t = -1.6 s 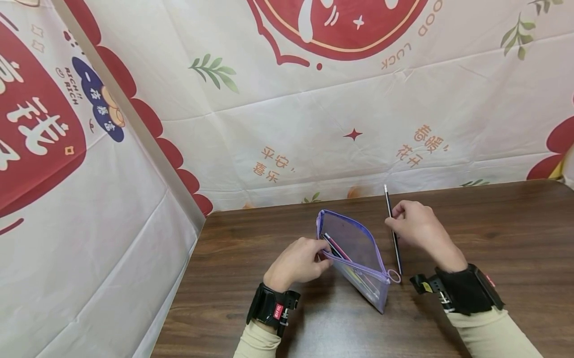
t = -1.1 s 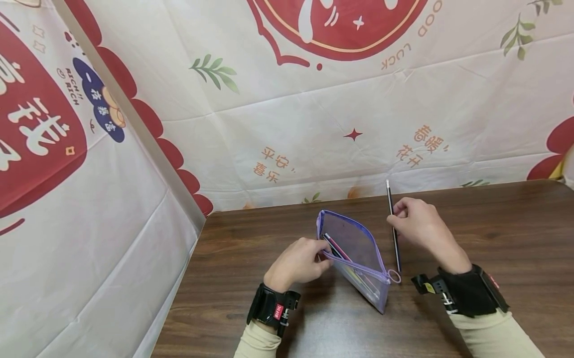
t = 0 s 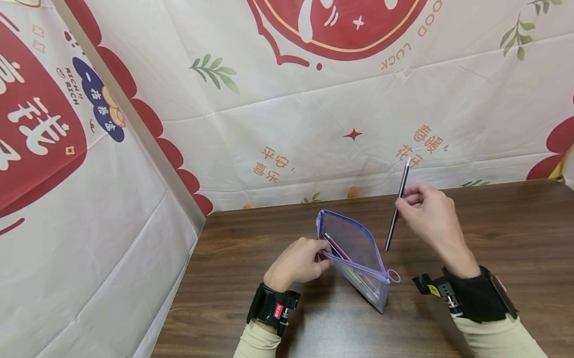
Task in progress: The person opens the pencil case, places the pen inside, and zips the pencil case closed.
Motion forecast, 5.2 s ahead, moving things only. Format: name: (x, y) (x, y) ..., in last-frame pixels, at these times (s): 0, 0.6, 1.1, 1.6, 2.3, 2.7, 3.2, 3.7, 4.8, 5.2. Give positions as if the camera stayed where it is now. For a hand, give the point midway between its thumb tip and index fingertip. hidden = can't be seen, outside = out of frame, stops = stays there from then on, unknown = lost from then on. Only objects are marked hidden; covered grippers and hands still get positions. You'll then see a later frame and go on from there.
black pencil with white tip: (397, 204) (397, 200) (387, 204) (378, 210) (371, 217) (367, 224) (363, 231) (361, 236) (350, 263) hidden
right hand: (410, 197) (408, 193) (398, 198) (388, 206) (381, 211) (376, 217) (369, 226) (367, 230) (378, 237) (402, 249)

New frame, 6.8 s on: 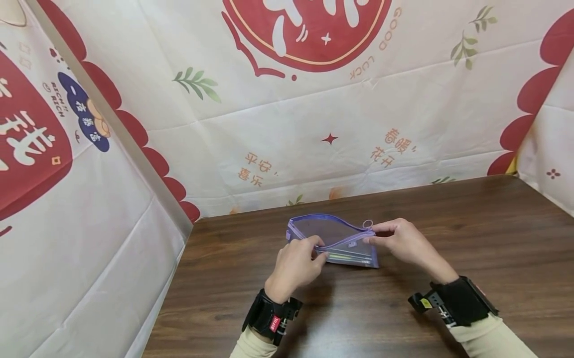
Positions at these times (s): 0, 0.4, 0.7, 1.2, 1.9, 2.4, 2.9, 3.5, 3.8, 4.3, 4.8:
purple mesh pencil case: (335, 241) (338, 240) (342, 243) (347, 245) (348, 245) (345, 247) (347, 248) (344, 247) stops
left hand: (336, 251) (345, 246) (364, 239) (384, 226) (381, 223) (377, 227) (373, 228) (361, 225) (357, 225) (349, 224) (345, 222)
right hand: (373, 239) (376, 238) (378, 238) (379, 241) (378, 239) (376, 239) (379, 241) (380, 240) (381, 239) (385, 237) (389, 236)

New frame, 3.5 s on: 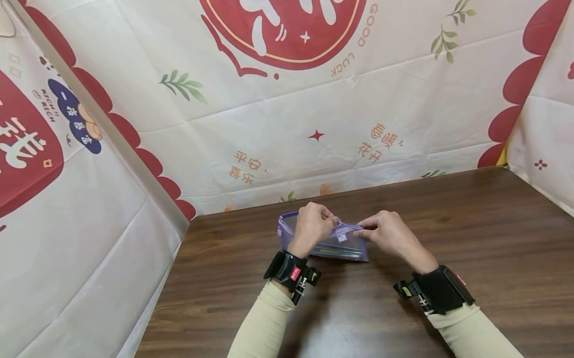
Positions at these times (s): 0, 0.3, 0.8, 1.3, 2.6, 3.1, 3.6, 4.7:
left hand: (345, 220) (341, 220) (333, 219) (329, 217) (312, 214) (307, 213) (299, 214) (286, 227)
right hand: (364, 234) (365, 233) (368, 231) (372, 230) (377, 229) (379, 229) (383, 229) (387, 231)

